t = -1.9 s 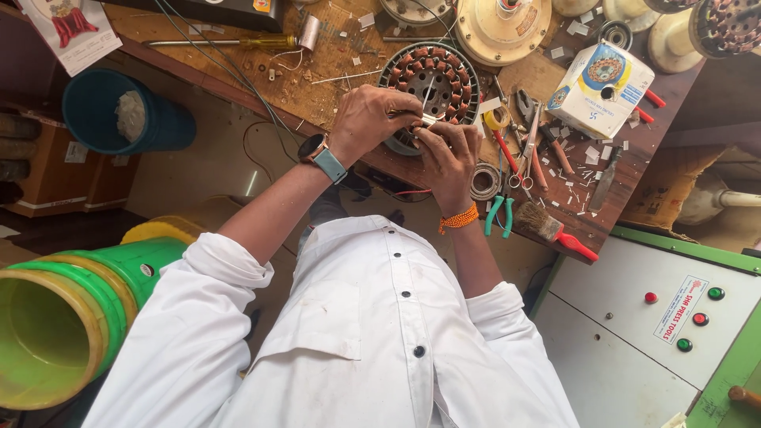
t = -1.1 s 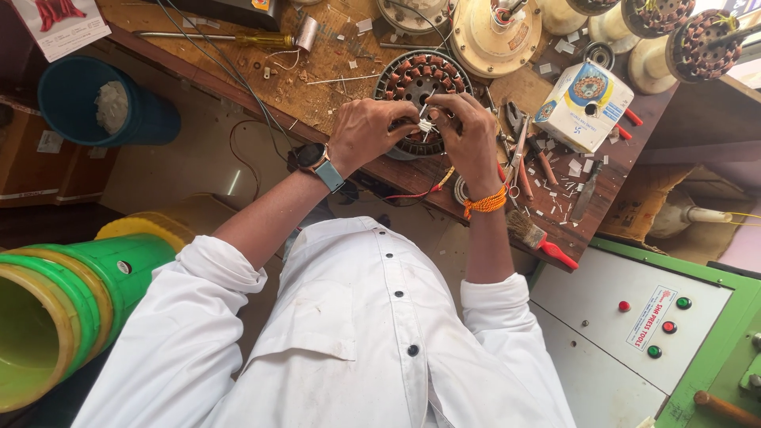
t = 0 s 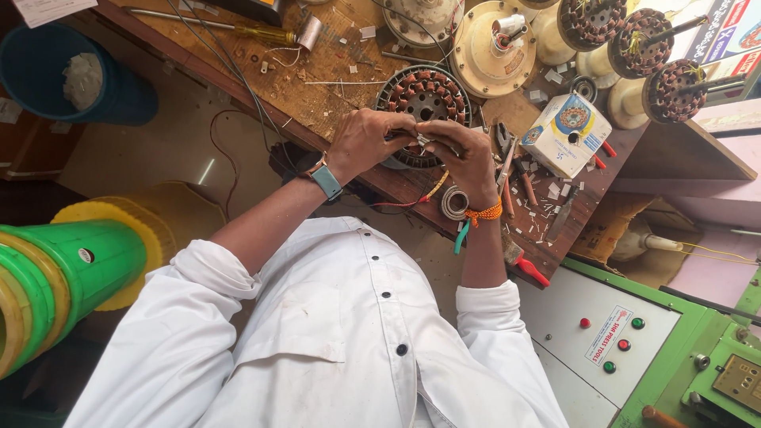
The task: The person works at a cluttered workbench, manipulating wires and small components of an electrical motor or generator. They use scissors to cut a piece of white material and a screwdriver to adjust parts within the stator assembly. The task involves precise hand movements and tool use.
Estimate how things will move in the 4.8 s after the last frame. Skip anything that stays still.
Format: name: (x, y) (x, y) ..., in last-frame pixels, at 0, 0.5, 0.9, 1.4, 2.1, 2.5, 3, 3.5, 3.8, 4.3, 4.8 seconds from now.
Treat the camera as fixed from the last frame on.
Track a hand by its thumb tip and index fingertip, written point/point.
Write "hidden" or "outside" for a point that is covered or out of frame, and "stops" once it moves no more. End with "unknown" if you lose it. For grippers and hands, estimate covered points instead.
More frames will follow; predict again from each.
white tying string: (422, 140) (421, 139) (421, 139) (421, 143) (421, 142) (422, 141) (423, 141) (428, 141) (427, 126) (420, 137) (422, 138)
right hand: (424, 144)/(422, 125) (424, 132)/(421, 122) (430, 131)/(426, 122) (430, 139)/(422, 130) (428, 135)/(422, 126) (412, 151)/(416, 140) (431, 128)/(433, 130) (441, 125)/(442, 126) (441, 100)/(445, 99) (422, 151)/(429, 141) (451, 147)/(447, 140)

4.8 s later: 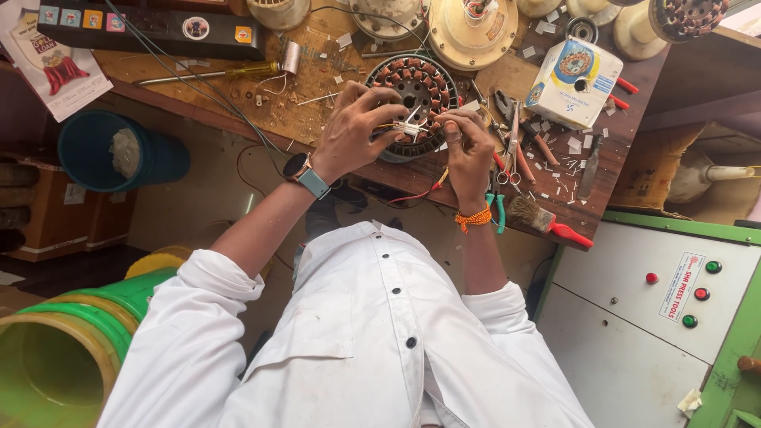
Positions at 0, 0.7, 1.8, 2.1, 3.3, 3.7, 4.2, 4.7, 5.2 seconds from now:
copper-wound stator: (410, 95) (410, 95) (406, 98) (408, 105) (412, 110) (409, 106) stops
steel scissors: (512, 146) (512, 146) (510, 142) (509, 135) (453, 176) (408, 173) (407, 165) (503, 124) (515, 105)
left hand: (402, 135)/(403, 115) (408, 129)/(398, 122) (406, 138)/(390, 127) (415, 117)/(408, 109) (409, 114)/(410, 107) (400, 133)/(396, 132) (396, 130)/(399, 128) (396, 109)/(381, 70) (410, 114)/(379, 62)
right hand: (441, 121)/(435, 115) (408, 97)/(416, 111) (512, 147)/(522, 146) (519, 143)/(526, 124) (457, 185)/(443, 169) (414, 185)/(399, 168) (412, 179)/(396, 166) (496, 128)/(503, 106) (424, 103)/(471, 74)

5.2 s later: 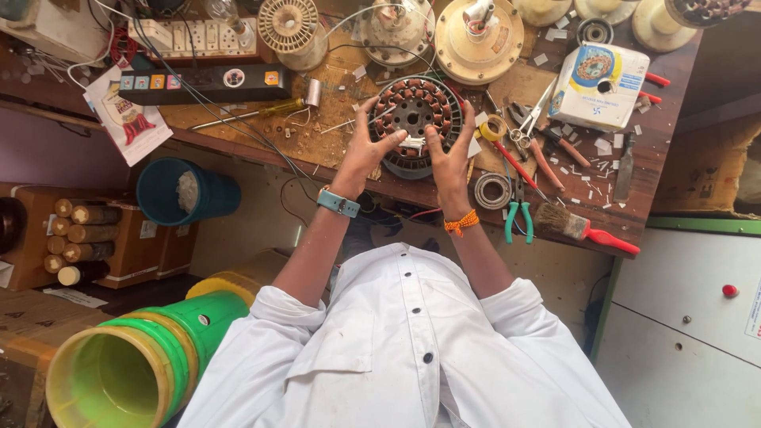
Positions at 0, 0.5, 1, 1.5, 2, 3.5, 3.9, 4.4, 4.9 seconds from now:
copper-wound stator: (415, 117) (415, 111) (418, 108) (414, 106) (407, 99) (410, 98) (410, 94) (406, 102) (410, 104)
grey slotted motor housing stand: (415, 127) (417, 121) (420, 116) (413, 113) (392, 106) (384, 100) (375, 98) (371, 107) (369, 108)
left hand: (413, 126)/(382, 83) (418, 121)/(365, 81) (420, 111)/(375, 74) (404, 107)/(379, 66) (400, 108)/(385, 76) (399, 108)/(383, 73) (400, 103)/(385, 69) (399, 107)/(376, 66) (403, 106)/(386, 75)
right hand: (426, 114)/(472, 82) (416, 121)/(464, 85) (431, 109)/(471, 79) (423, 92)/(416, 69) (423, 86)/(401, 68) (436, 94)/(406, 67) (437, 89)/(407, 63) (432, 93)/(400, 69) (435, 91)/(407, 70)

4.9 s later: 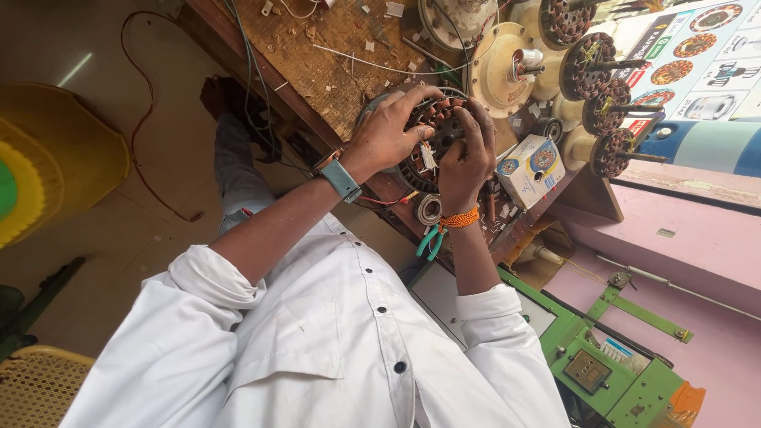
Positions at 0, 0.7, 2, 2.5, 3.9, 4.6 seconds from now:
copper-wound stator: (440, 137) (430, 144) (483, 146) (461, 138) (423, 143) (418, 154)
left hand: (433, 134)/(439, 91) (417, 146)/(433, 83) (439, 75)/(532, 121) (418, 93)/(492, 117) (400, 145)/(427, 124) (393, 161)/(423, 146)
right hand: (467, 142)/(462, 107) (457, 174)/(454, 154) (461, 227)/(469, 225) (458, 226)/(470, 213) (447, 240)/(445, 232) (465, 120)/(468, 112)

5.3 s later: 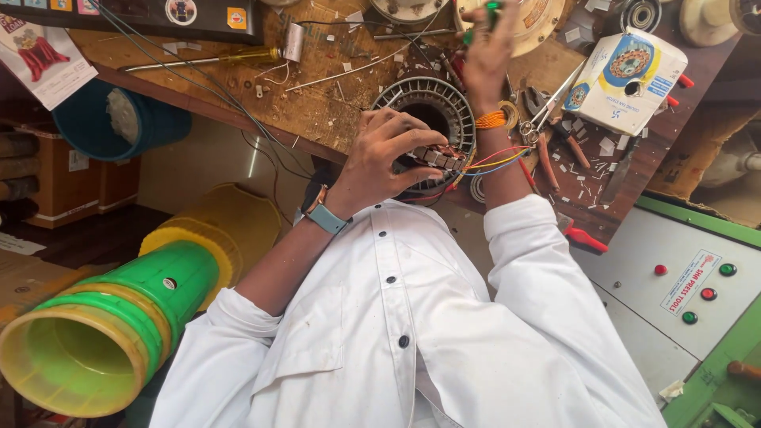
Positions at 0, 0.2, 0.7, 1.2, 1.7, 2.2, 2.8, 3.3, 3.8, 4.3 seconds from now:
green-handled screwdriver: (482, 20) (540, 69) (522, 177) (496, 184) (496, 169) (498, 150) (491, 136) (521, 177) (504, 185) (487, 186)
left hand: (441, 178)/(443, 139) (436, 180)/(443, 137) (432, 177)/(434, 145) (430, 183)/(438, 149) (426, 183)/(442, 152) (432, 178)/(446, 144) (435, 173)/(449, 137) (431, 174)/(444, 144) (415, 184)/(423, 150) (422, 184)/(437, 147)
right hand: (473, 2)/outside (556, 54)/(560, 33) (514, 181)/(552, 154) (479, 182)/(510, 166) (455, 161)/(478, 147) (454, 149)/(476, 132) (450, 143)/(466, 124) (493, 170)/(505, 159) (470, 176)/(485, 167) (449, 169)/(464, 162)

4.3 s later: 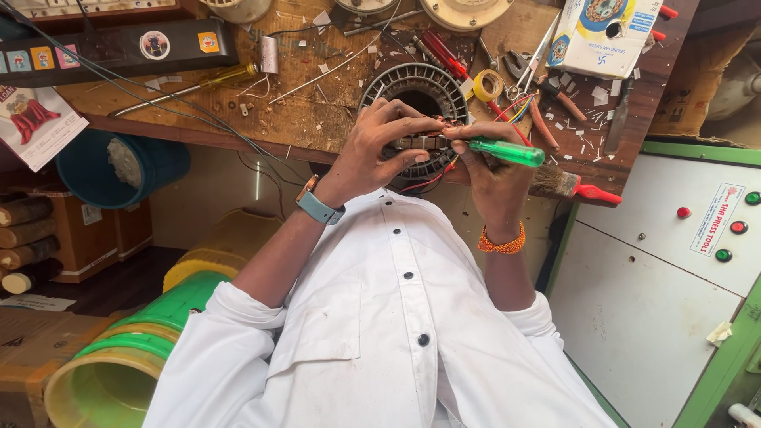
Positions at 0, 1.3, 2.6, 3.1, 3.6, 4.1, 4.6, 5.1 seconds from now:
copper-wound stator: (416, 138) (423, 140) (420, 129) (422, 130) (425, 126) (429, 127) stops
green-handled screwdriver: (496, 150) (507, 126) (493, 148) (503, 145) (504, 154) (524, 148) (504, 149) (508, 158)
left hand: (429, 162)/(437, 121) (434, 163)/(443, 122) (443, 145)/(447, 109) (445, 146)/(447, 113) (449, 143)/(448, 109) (448, 143)/(448, 109) (447, 147)/(454, 111) (449, 148)/(453, 118)
right hand: (454, 141)/(468, 130) (457, 126)/(470, 111) (453, 137)/(467, 131) (460, 137)/(468, 129) (464, 141)/(474, 135) (488, 138)/(496, 133) (467, 139)/(474, 133) (468, 144)/(477, 141)

